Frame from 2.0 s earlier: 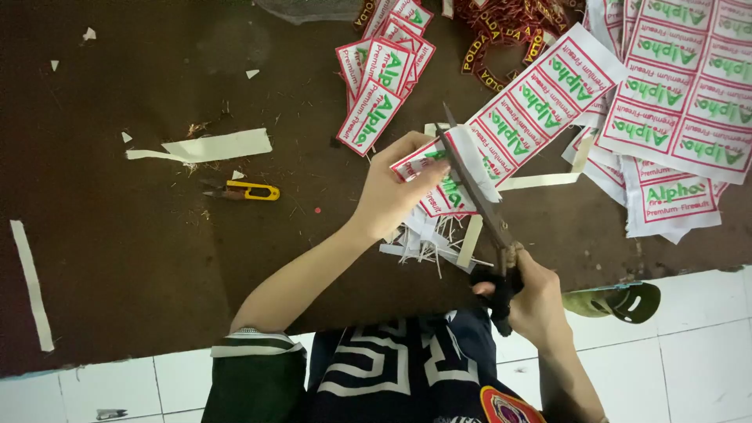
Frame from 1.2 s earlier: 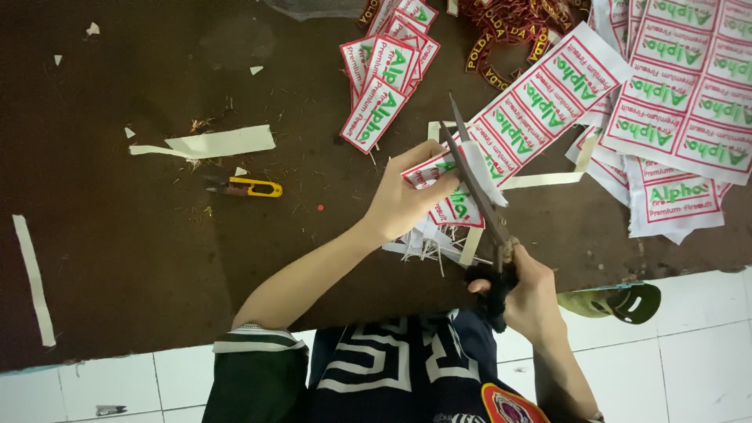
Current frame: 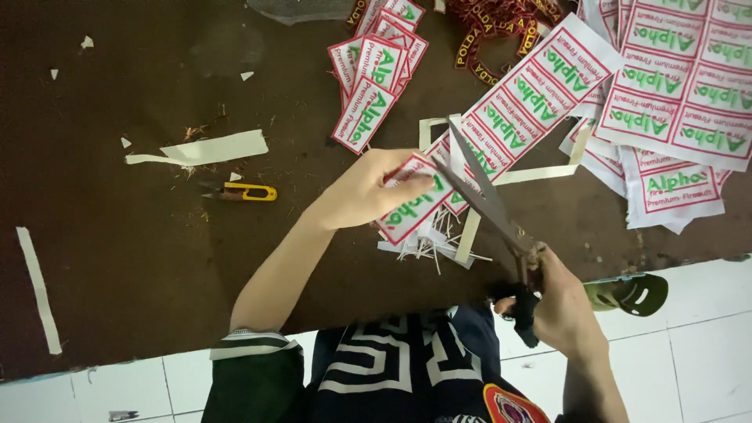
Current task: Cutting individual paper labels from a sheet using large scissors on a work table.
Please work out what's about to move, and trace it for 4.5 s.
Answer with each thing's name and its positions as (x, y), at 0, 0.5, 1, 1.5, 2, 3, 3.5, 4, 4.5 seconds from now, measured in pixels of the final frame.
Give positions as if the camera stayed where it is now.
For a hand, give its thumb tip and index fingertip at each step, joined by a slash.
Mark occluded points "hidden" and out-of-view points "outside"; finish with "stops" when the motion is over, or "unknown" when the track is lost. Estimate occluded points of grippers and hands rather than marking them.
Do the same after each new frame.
large black-handled scissors: (512, 237) (497, 240) (495, 241) (492, 244) (490, 245) (488, 244) (485, 240) (483, 242) (506, 242)
single Alpha label: (412, 200) (405, 214) (398, 216) (393, 216) (391, 216) (394, 216) (395, 218) (401, 228) (406, 187)
left hand: (433, 180)/(422, 194) (415, 208)/(436, 211) (403, 207)/(433, 212) (411, 205)/(432, 211) (404, 203)/(434, 212) (422, 199)/(437, 202) (423, 200)/(432, 207) (434, 213)/(405, 223) (431, 172)/(433, 164)
right hand: (497, 298)/(517, 254) (501, 311)/(517, 277) (496, 316)/(516, 284) (498, 317)/(519, 293) (493, 319)/(511, 289) (478, 306)/(504, 290) (483, 304)/(517, 295) (475, 300)/(513, 295) (506, 307)/(511, 287)

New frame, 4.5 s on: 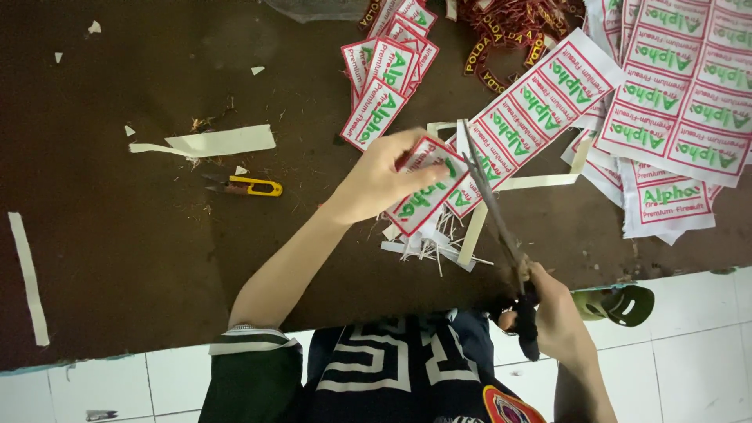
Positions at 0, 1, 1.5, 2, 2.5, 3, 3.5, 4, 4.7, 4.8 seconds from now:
large black-handled scissors: (510, 247) (499, 254) (523, 255) (525, 254) (496, 275) (516, 279) (503, 278) (490, 264) stops
single Alpha label: (424, 184) (380, 120) (359, 69) stops
long strip of Alpha labels: (526, 118) (526, 118) (526, 118) (546, 105) (563, 91) (527, 98) (502, 120) (504, 139) stops
left hand: (447, 172)/(449, 165) (374, 93)/(367, 89) (442, 133)/(427, 135) (459, 144)/(448, 141) (463, 157)/(465, 139) (459, 121)/(464, 115) (469, 152)/(470, 147) (463, 172)/(465, 166) (465, 175)/(462, 178) (465, 174)/(461, 178)
right hand: (508, 310)/(514, 290) (503, 315)/(491, 305) (519, 302)/(506, 303) (526, 303)/(509, 301) (500, 330)/(499, 323) (524, 332)/(510, 326) (537, 344)/(488, 314) (510, 331)/(476, 307) (505, 329)/(486, 313) (507, 330)/(490, 315)

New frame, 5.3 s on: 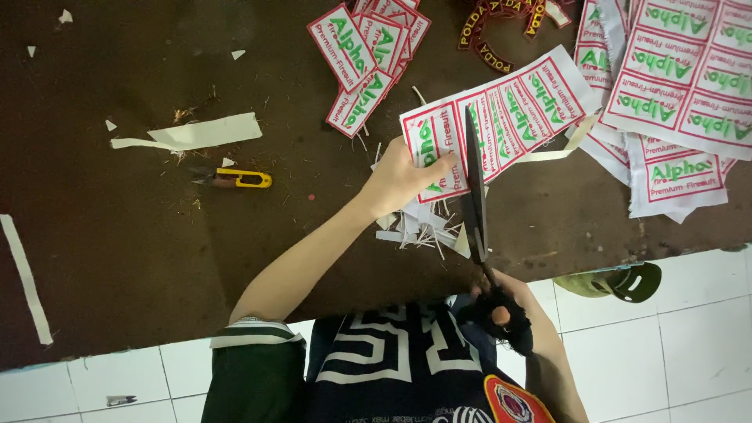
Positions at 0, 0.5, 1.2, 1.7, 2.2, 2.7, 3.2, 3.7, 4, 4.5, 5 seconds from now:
large black-handled scissors: (479, 250) (476, 247) (473, 247) (474, 243) (472, 243) (471, 236) (468, 231) (469, 228) (467, 225) (498, 243) (507, 234)
single Alpha label: hidden hidden hidden hidden (430, 165) (433, 174) (435, 172) (438, 185) (437, 183) (425, 167) (418, 176)
left hand: (454, 161)/(450, 164) (456, 163)/(455, 164) (452, 147)/(448, 160) (457, 153)/(453, 158) (445, 132)/(439, 140) (449, 139)/(439, 149) (450, 145)/(441, 147) (455, 161)/(449, 158) (453, 160)/(447, 157) (433, 136)/(431, 149) (430, 161)/(423, 168)
right hand: (503, 315)/(477, 301) (495, 306)/(469, 296) (493, 310)/(459, 293) (484, 302)/(458, 284) (474, 297)/(456, 285) (483, 294)/(455, 269) (464, 278)/(466, 288) (473, 276)/(449, 270) (467, 271)/(454, 271) (502, 311)/(476, 281) (505, 302)/(508, 270)

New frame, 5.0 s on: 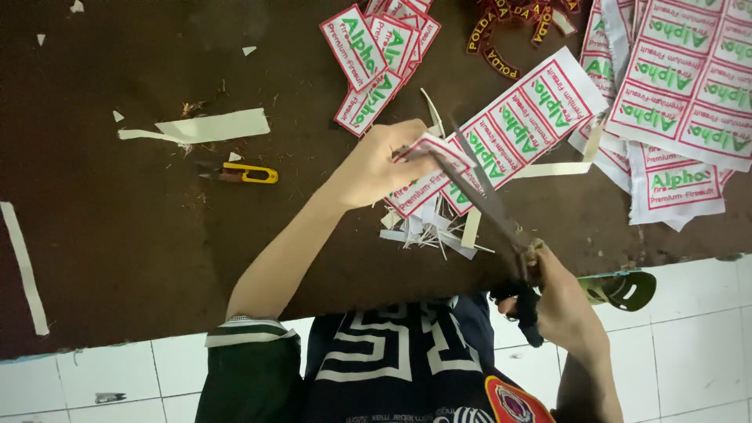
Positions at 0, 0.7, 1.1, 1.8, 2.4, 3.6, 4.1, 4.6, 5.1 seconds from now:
single Alpha label: (428, 174) (423, 195) (422, 179) (422, 195) (420, 195) (422, 200) stops
left hand: (440, 160)/(433, 167) (442, 191)/(466, 181) (440, 169)/(447, 164) (444, 187)/(460, 187) (442, 189)/(461, 183) (442, 195)/(453, 198) (446, 193)/(459, 193) (443, 191)/(458, 188) (436, 187)/(460, 193)
right hand: (507, 304)/(511, 272) (498, 296)/(524, 253) (505, 301)/(528, 250) (500, 303)/(521, 256) (502, 306)/(522, 273) (500, 303)/(515, 276) (495, 307)/(514, 277) (491, 298)/(526, 283) (488, 299)/(507, 268)

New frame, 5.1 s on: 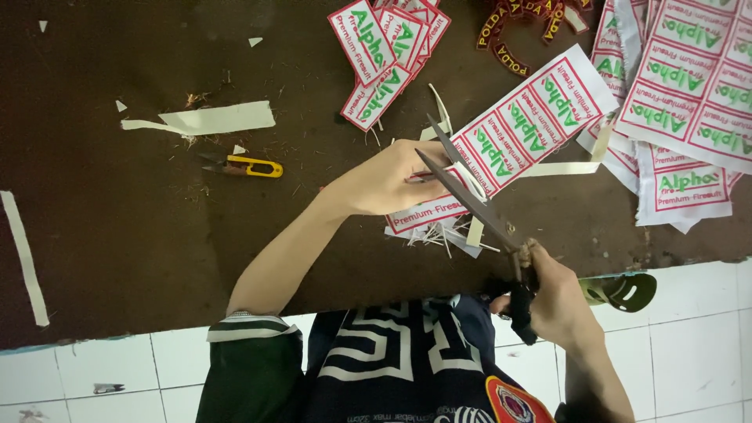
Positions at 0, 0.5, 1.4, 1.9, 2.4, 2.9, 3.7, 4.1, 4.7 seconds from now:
large black-handled scissors: (503, 231) (501, 229) (500, 188) (577, 169) (497, 226) (469, 225) (472, 240) (473, 231) (471, 230)
single Alpha label: (429, 201) (429, 201) (442, 240) (489, 206) (432, 127) (427, 124) (428, 114) (438, 126) (437, 127)
left hand: (445, 184)/(470, 191) (461, 183)/(457, 194) (470, 227)/(498, 170) (485, 266)/(523, 220) (464, 154)/(472, 135) (438, 134)/(448, 127) (451, 146)/(441, 165) (457, 156)/(443, 174) (455, 158)/(447, 162)
right hand: (493, 298)/(512, 267) (485, 287)/(516, 278) (461, 251)/(472, 242) (505, 225)/(508, 215) (511, 317)/(473, 266) (473, 286)/(453, 260) (496, 309)/(460, 288) (494, 304)/(448, 258) (477, 312)/(457, 264)

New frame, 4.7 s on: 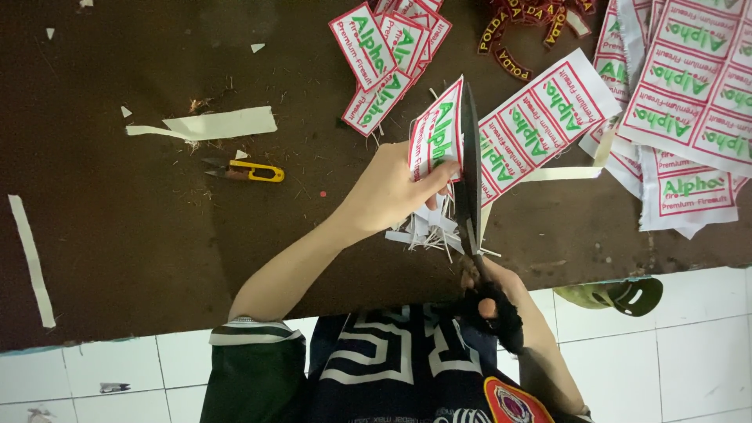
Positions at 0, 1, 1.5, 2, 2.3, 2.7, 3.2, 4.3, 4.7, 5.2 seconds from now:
large black-handled scissors: (472, 235) (470, 236) (469, 232) (465, 236) (474, 240) (475, 236) (474, 233) (508, 235) stops
single Alpha label: (437, 134) (430, 151) (430, 151) (426, 157) (447, 180) (448, 179) (448, 180) (418, 203) (419, 204) (412, 204)
left hand: (454, 165)/(447, 168) (447, 150)/(420, 168) (451, 153)/(429, 175) (447, 141)/(441, 149) (468, 163)/(461, 167) (470, 162)/(466, 164) (467, 163)/(466, 159) (417, 186)/(459, 192) (427, 188)/(451, 195) (429, 188)/(456, 191)
right hand: (478, 318)/(458, 270) (485, 308)/(470, 292) (477, 300)/(475, 293) (479, 307)/(468, 295) (483, 320)/(457, 277) (473, 307)/(464, 290) (458, 285)/(466, 285) (499, 305)/(525, 266) (503, 301)/(524, 268) (494, 296)/(525, 279)

